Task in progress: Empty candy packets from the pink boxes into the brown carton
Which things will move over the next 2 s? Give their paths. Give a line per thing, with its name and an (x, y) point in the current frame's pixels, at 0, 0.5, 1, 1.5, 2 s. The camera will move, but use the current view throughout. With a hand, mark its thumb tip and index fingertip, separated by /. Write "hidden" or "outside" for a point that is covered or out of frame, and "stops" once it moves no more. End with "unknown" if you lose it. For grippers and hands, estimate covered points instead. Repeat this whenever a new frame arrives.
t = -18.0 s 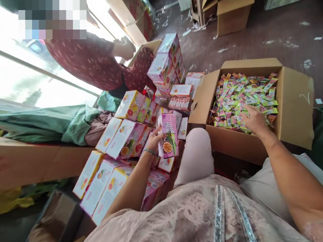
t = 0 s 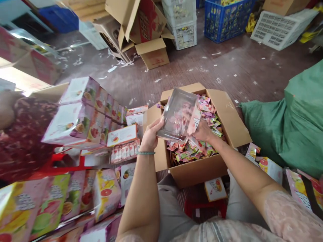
pink and orange candy box: (179, 116) (189, 120) (181, 120) (163, 111) (169, 104)
bunch of pink candy packets: (182, 120) (187, 129) (188, 126) (181, 136) (181, 136)
left hand: (166, 119)/(168, 118) (179, 127)/(177, 118) (172, 125)/(168, 117) (156, 119)/(152, 114) (161, 117)/(157, 109)

